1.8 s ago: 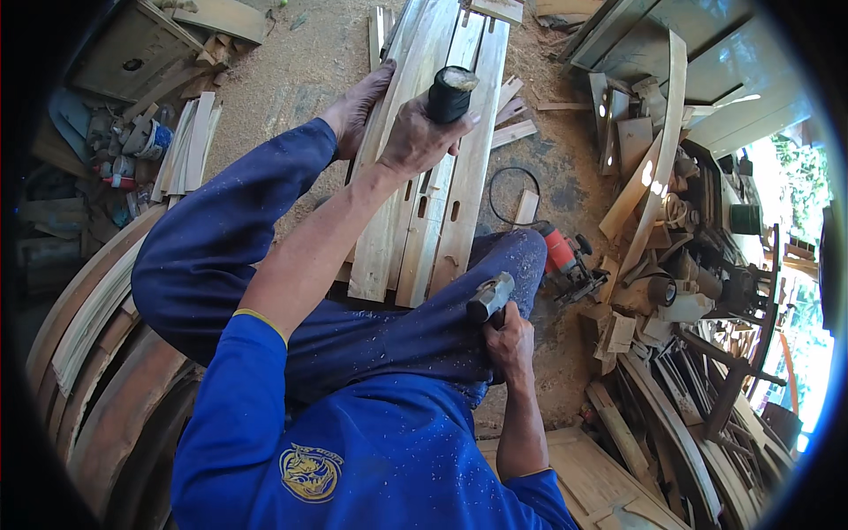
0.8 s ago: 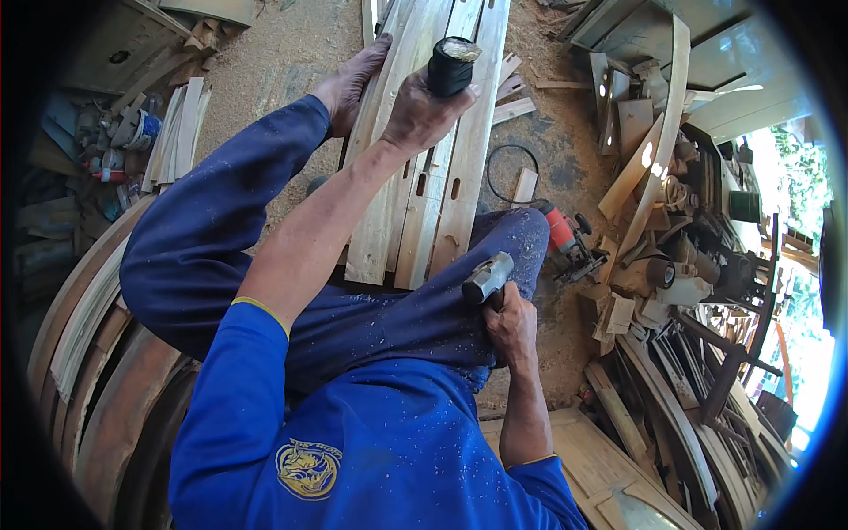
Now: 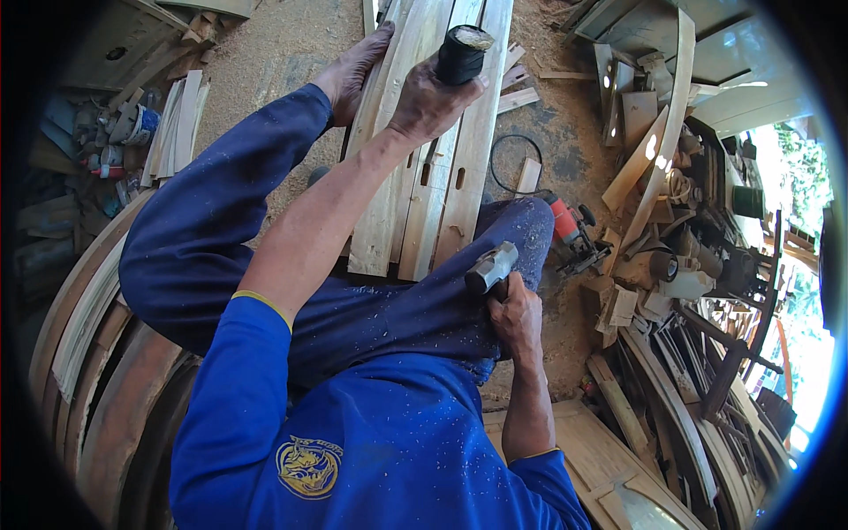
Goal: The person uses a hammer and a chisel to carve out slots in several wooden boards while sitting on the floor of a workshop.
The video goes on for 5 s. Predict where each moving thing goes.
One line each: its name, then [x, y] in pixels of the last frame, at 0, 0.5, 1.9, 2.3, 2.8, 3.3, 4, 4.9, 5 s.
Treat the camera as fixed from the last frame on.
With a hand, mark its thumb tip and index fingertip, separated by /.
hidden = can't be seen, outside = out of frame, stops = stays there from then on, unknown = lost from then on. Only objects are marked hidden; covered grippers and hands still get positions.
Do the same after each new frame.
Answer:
chisel with black-wrapped handle: [458, 62] [473, 126] [454, 83] [436, 66] [480, 66] [483, 66] [493, 66] [522, 112] [514, 117]
steel-headed hammer: [496, 277] [680, 278] [530, 257] [512, 289] [514, 290] [514, 289] [514, 287] [566, 281] [632, 277]
left hand: [489, 87]/[479, 79] [497, 151]/[492, 115] [473, 97]/[468, 95] [472, 47]/[459, 58] [515, 78]/[502, 87] [517, 78]/[505, 87] [521, 84]/[510, 82] [544, 140]/[539, 110] [539, 146]/[535, 115]
right hand: [496, 294]/[509, 290] [602, 253]/[636, 229] [523, 279]/[538, 269] [502, 301]/[512, 298] [503, 298]/[511, 298] [504, 296]/[512, 295] [504, 296]/[512, 295] [553, 287]/[565, 281] [613, 272]/[625, 264]

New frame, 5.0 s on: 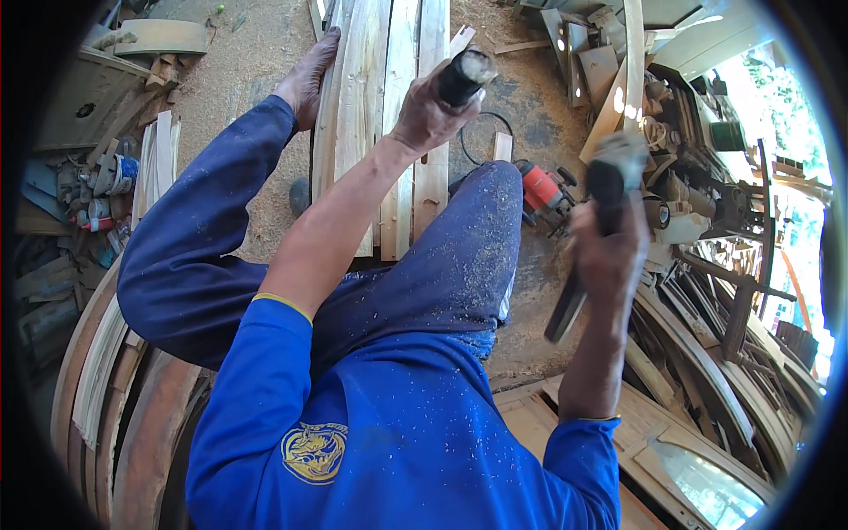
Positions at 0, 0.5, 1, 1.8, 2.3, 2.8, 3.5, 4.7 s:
chisel with black-wrapped handle: [458, 82] [451, 93] [457, 92] [436, 105] [425, 60] [411, 58] [426, 52] [426, 56]
steel-headed hammer: [606, 205] [664, 45] [738, 75] [548, 38] [529, 209] [499, 240] [511, 239] [509, 236]
left hand: [488, 104]/[478, 76] [472, 104]/[466, 79] [484, 108]/[480, 87] [463, 124]/[460, 101] [449, 67]/[439, 75] [434, 39]/[425, 58] [463, 48]/[444, 48] [454, 55]/[444, 57]
right hand: [586, 204]/[596, 194] [605, 75]/[633, 53] [664, 18]/outside [548, 97]/[575, 75] [518, 220]/[532, 210] [492, 255]/[502, 246] [501, 249]/[507, 245] [499, 247]/[507, 241]

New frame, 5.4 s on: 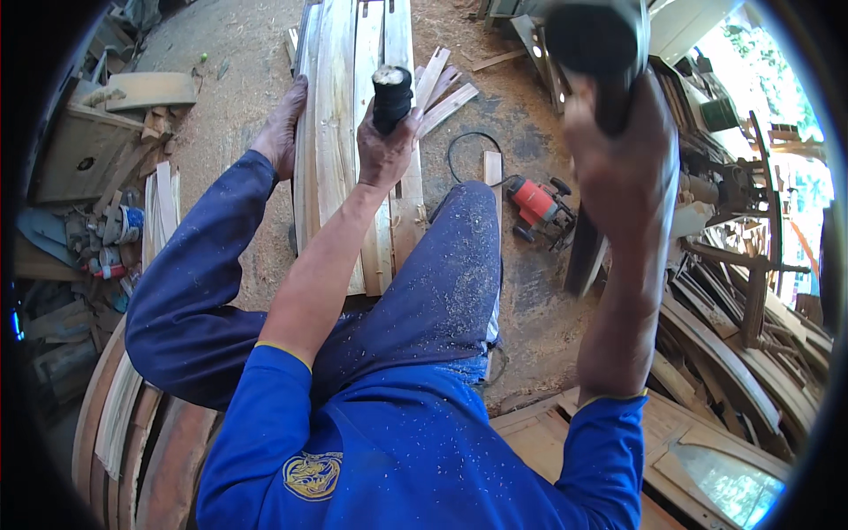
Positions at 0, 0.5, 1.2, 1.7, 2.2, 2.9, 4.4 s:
chisel with black-wrapped handle: [391, 106] [410, 153] [401, 164] [416, 182] [401, 253] [344, 102] [298, 117]
steel-headed hammer: [603, 86] [527, 0] [457, 53] [535, 207] [499, 296] [464, 161] [418, 135]
left hand: [420, 113]/[410, 106] [441, 161]/[434, 147] [430, 177]/[419, 158] [442, 198]/[441, 184] [434, 247]/[424, 228] [383, 99]/[353, 86] [322, 119]/[309, 129]
right hand: [578, 108]/[597, 92] [499, 51]/[515, 7] [476, 113]/[502, 86] [526, 224]/[548, 198] [492, 300]/[504, 287] [453, 168]/[460, 161] [405, 132]/[425, 138]

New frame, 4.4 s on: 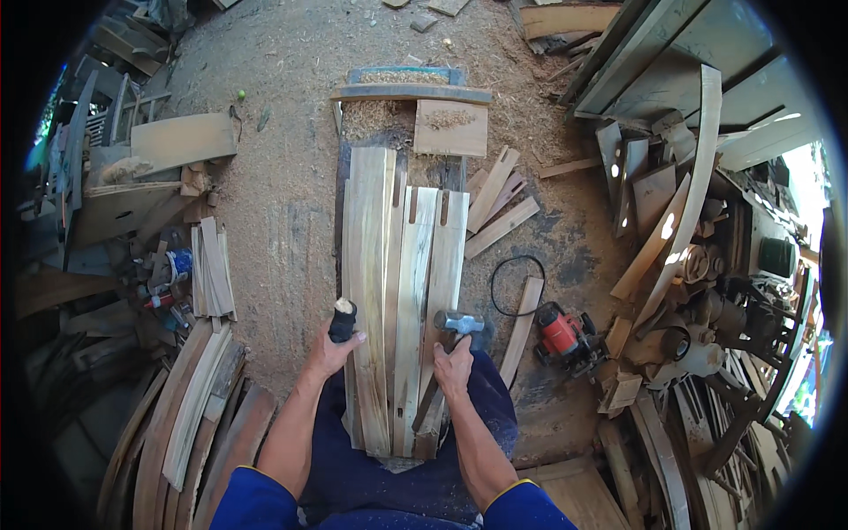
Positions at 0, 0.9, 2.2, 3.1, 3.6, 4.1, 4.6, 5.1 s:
chisel with black-wrapped handle: [342, 325] [393, 196] [441, 142] [453, 139] [450, 139] [464, 142] [478, 148] [465, 165]
steel-headed hammer: [452, 342] [483, 355] [495, 366] [493, 366] [493, 365] [492, 365] [493, 363] [552, 341]
left hand: [365, 338]/[354, 333] [428, 223]/[428, 225] [477, 150]/[469, 158] [493, 154]/[481, 161] [486, 151]/[485, 154] [498, 162]/[488, 169] [508, 176]/[493, 171] [491, 191]/[483, 186]
right hand: [440, 343]/[459, 341] [484, 341]/[486, 333] [488, 367]/[496, 358] [484, 369]/[491, 360] [484, 368]/[491, 359] [483, 366]/[490, 358] [485, 364]/[493, 356] [539, 334]/[552, 317]

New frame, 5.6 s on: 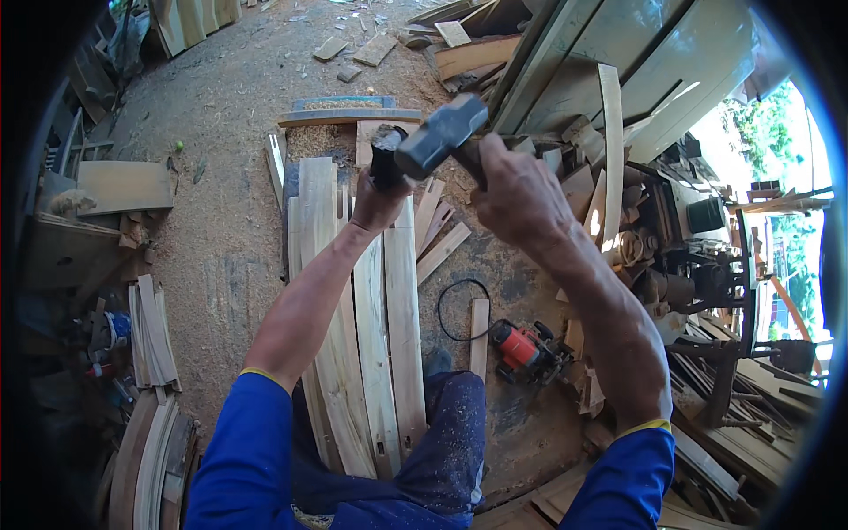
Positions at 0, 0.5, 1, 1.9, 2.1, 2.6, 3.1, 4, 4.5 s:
chisel with black-wrapped handle: [387, 159] [410, 179] [401, 175] [409, 181] [396, 139] [418, 285] [349, 149] [338, 147] [367, 150]
steel-headed hammer: [457, 148] [458, 111] [480, 81] [483, 123] [501, 242] [503, 378] [473, 390] [467, 388] [470, 383]
left hand: [421, 181]/[419, 173] [436, 193]/[429, 181] [425, 191]/[417, 184] [444, 200]/[433, 178] [424, 141]/[417, 143] [423, 281]/[436, 276] [388, 164]/[377, 157] [372, 155]/[363, 155] [390, 163]/[384, 162]
right hand: [486, 184]/[498, 167] [494, 149]/[500, 132] [501, 128]/[506, 106] [495, 181]/[512, 160] [480, 258]/[501, 240] [491, 381]/[496, 377] [462, 398]/[468, 394] [457, 399]/[465, 394] [461, 390]/[469, 385]

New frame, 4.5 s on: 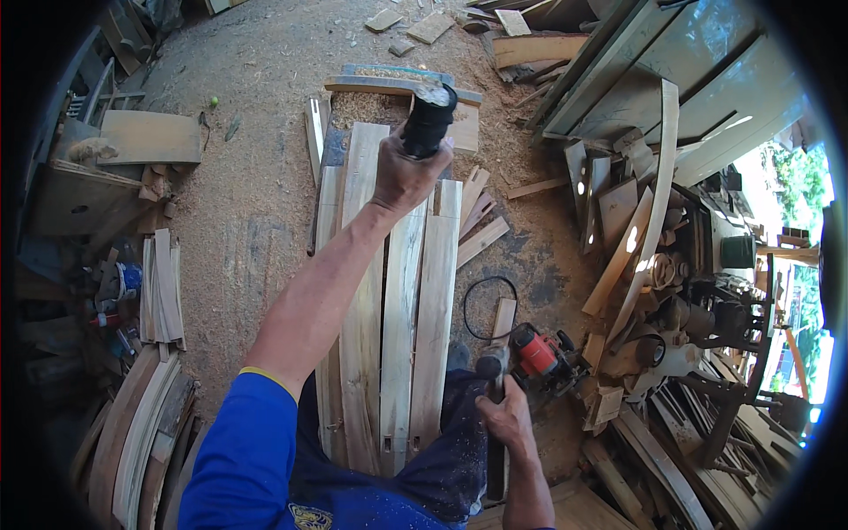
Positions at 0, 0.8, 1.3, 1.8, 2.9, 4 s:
chisel with black-wrapped handle: [427, 126] [426, 153] [415, 179] [406, 293] [313, 430] [244, 465]
steel-headed hammer: [494, 391] [507, 61] [451, 148] [509, 354] [357, 432] [266, 475]
left hand: [452, 145]/[444, 142] [451, 172]/[444, 162] [451, 196]/[445, 161] [419, 298]/[429, 294] [354, 449]/[320, 415] [266, 470]/[236, 456]
right hand: [484, 397]/[493, 393] [511, 126]/[533, 105] [475, 194]/[495, 173] [493, 361]/[505, 352] [340, 448]/[361, 426] [385, 387]/[437, 349]

